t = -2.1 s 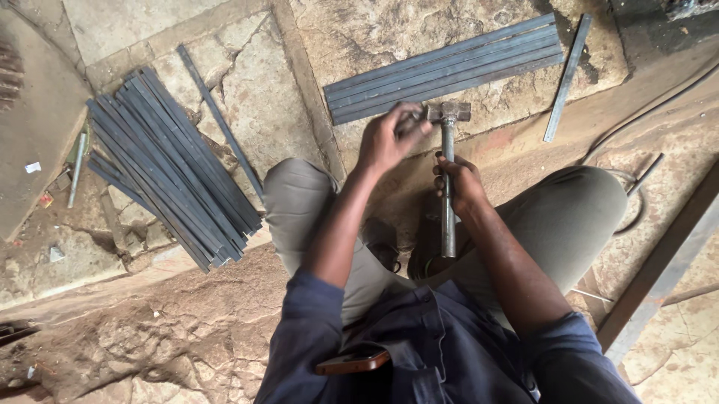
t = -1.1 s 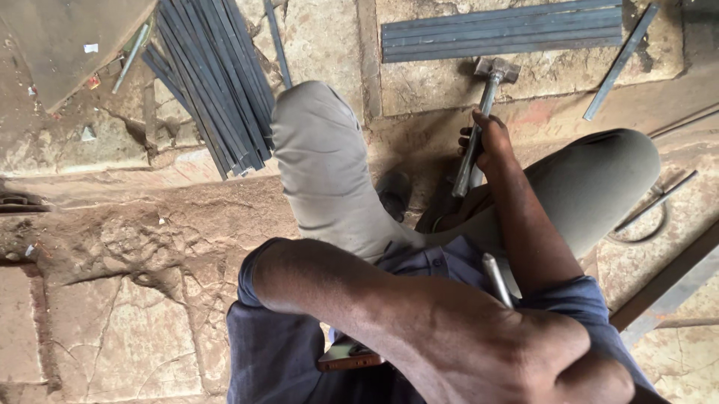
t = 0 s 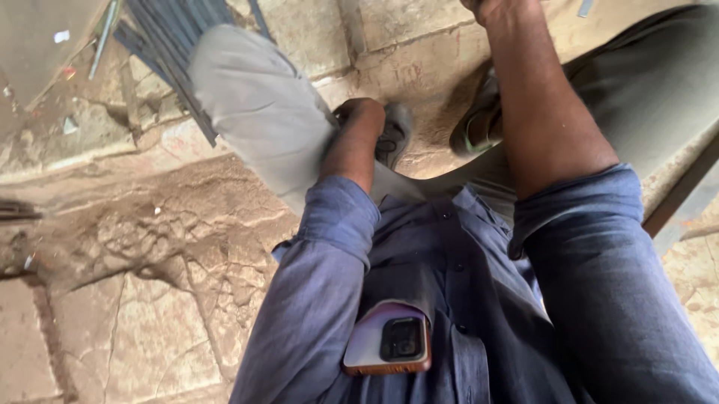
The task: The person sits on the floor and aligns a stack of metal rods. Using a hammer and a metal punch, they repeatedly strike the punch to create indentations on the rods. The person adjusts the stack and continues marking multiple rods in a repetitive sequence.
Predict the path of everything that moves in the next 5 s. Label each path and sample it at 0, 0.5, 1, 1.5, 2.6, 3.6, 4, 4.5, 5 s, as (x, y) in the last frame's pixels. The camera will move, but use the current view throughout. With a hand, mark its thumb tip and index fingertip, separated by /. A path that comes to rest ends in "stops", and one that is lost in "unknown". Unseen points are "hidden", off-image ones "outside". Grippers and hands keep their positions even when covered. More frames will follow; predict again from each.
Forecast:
left hand: (372, 119)/(375, 116) (398, 124)/(399, 116) (408, 123)/(404, 110) (402, 45)/(402, 40) outside outside outside outside outside

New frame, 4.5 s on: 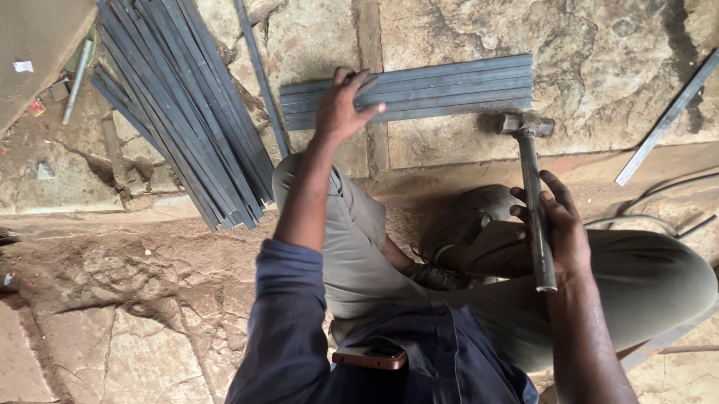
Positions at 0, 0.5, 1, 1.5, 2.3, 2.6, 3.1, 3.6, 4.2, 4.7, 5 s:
steel-handled hammer: (530, 180) (509, 192) (475, 198) (473, 199) (470, 199) (469, 201) (640, 151) (481, 154) (452, 192) stops
pointed metal punch: (363, 86) (355, 81) (363, 80) (365, 77) (368, 75) (382, 72) (399, 76) (387, 69) (367, 80) stops
left hand: (379, 111)/(362, 69) (354, 74)/(348, 70) (369, 76)/(355, 71) (372, 73)/(359, 66) (377, 75)/(367, 67) (392, 74)/(389, 68) (403, 80)/(404, 69) (398, 68)/(395, 63) (376, 78)/(366, 71) stops
right hand: (550, 196)/(542, 172) (517, 174)/(500, 181) (459, 195)/(462, 208) (455, 194)/(460, 210) (461, 192)/(455, 207) (481, 183)/(459, 206) (642, 156)/(614, 162) (456, 163)/(466, 178) (432, 200)/(441, 207) stops

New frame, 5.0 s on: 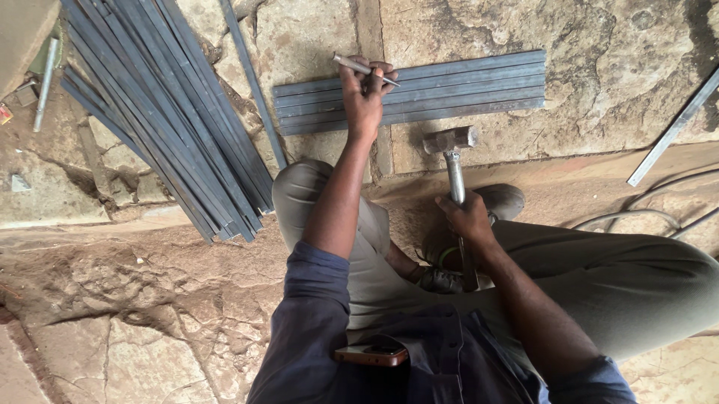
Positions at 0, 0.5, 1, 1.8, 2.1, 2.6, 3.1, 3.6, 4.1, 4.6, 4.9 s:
steel-handled hammer: (457, 193) (477, 177) (517, 101) (460, 190) (459, 192) (460, 192) (459, 191) (659, 160) (482, 142) (460, 181) (459, 183)
pointed metal punch: (366, 70) (390, 67) (417, 81) (373, 74) (372, 76) (373, 76) (381, 75) (406, 77) (405, 76) (363, 88) (372, 89)
left hand: (378, 70)/(368, 61) (403, 73)/(400, 69) (416, 75)/(415, 74) (385, 73)/(378, 69) (383, 72)/(376, 68) (384, 75)/(375, 69) (395, 77)/(390, 71) (412, 81)/(411, 70) (410, 83)/(411, 74) (374, 83)/(366, 80) (384, 85)/(376, 82)
right hand: (439, 200)/(447, 207) (459, 185)/(462, 194) (488, 126)/(501, 133) (439, 193)/(448, 208) (439, 194)/(446, 207) (439, 195)/(447, 209) (440, 192)/(447, 205) (584, 158)/(567, 149) (458, 160)/(466, 171) (440, 186)/(447, 194) (438, 187)/(446, 195)

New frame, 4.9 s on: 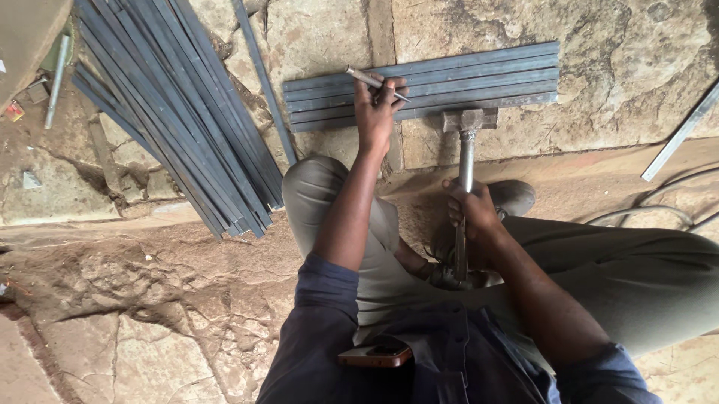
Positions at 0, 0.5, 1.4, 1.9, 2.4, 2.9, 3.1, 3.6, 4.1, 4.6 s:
steel-handled hammer: (465, 180) (465, 180) (475, 176) (642, 122) (464, 180) (457, 179) stops
pointed metal punch: (377, 85) (378, 86) (397, 82) (420, 89) (385, 76) (382, 89) (382, 88) (381, 90) (383, 90) (406, 88)
left hand: (390, 81)/(382, 79) (388, 82)/(381, 79) (412, 88)/(409, 83) (421, 95)/(424, 82) (399, 76)/(398, 74) (392, 86)/(385, 82) (393, 86)/(387, 82) (392, 86)/(387, 84) (394, 88)/(390, 86) (416, 95)/(415, 92)
right hand: (444, 184)/(452, 191) (444, 185)/(452, 193) (459, 179)/(461, 191) (552, 127)/(544, 135) (445, 185)/(451, 195) (439, 174)/(447, 190) (438, 176)/(446, 194) (439, 178)/(446, 196) (438, 179)/(446, 195) (442, 174)/(446, 191)

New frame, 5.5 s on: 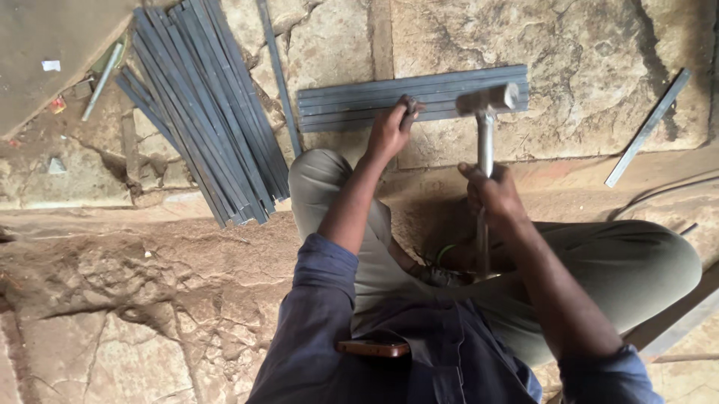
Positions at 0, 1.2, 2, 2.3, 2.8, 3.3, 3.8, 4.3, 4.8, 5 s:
steel-handled hammer: (485, 163) (461, 199) (465, 221) (459, 224) (484, 229) stops
pointed metal punch: (409, 107) (394, 129) (426, 186) (432, 190) (452, 227) (473, 255) (482, 262) (488, 261) (466, 251) (449, 243)
left hand: (411, 113)/(415, 107) (391, 126)/(390, 117) (420, 182)/(422, 173) (426, 186)/(426, 178) (443, 216)/(451, 217) (456, 239)/(469, 233) (466, 256)/(467, 243) (474, 261)/(475, 242) (463, 259)/(457, 235) (452, 245)/(449, 230)
right hand: (464, 168)/(471, 183) (450, 195)/(448, 197) (449, 240)/(453, 223) (447, 244)/(455, 221) (486, 255)/(490, 231) (514, 279)/(515, 266) (525, 285)/(523, 269) (533, 298)/(525, 277) (518, 293)/(502, 274) (494, 279)/(482, 267)

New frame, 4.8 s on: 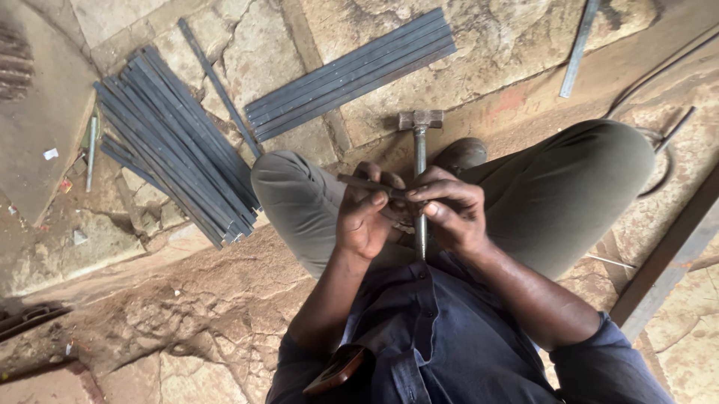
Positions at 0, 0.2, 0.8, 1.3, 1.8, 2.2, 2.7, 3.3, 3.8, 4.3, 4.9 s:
steel-handled hammer: (420, 168) (420, 168) (419, 163) (431, 162) (425, 153) (416, 160) (413, 165) (416, 164) (416, 164) (411, 160) (417, 163)
pointed metal punch: (377, 187) (372, 188) (380, 119) (397, 58) (384, 62) (375, 65) (371, 64) (358, 73) (341, 89) (336, 68) (344, 50)
row of five flat metal rods: (351, 75) (351, 75) (351, 75) (364, 77) (347, 74) (343, 79) (343, 80) (327, 91) (311, 104) (305, 102) (305, 102)
left hand: (381, 196)/(374, 178) (375, 189)/(372, 176) (394, 125)/(397, 132) (411, 80)/(399, 47) (399, 81)/(390, 41) (392, 86)/(370, 38) (390, 89)/(366, 42) (375, 102)/(353, 55) (358, 115)/(336, 70) (343, 76)/(337, 67) (347, 47)/(342, 38)
right hand: (428, 209)/(414, 198) (420, 208)/(410, 201) (413, 226)/(414, 198) (417, 222)/(415, 195) (415, 215)/(413, 189) (410, 216)/(414, 200) (407, 218)/(410, 202) (410, 218)/(415, 200) (412, 217)/(415, 198) (409, 188)/(421, 159) (402, 158)/(400, 164)

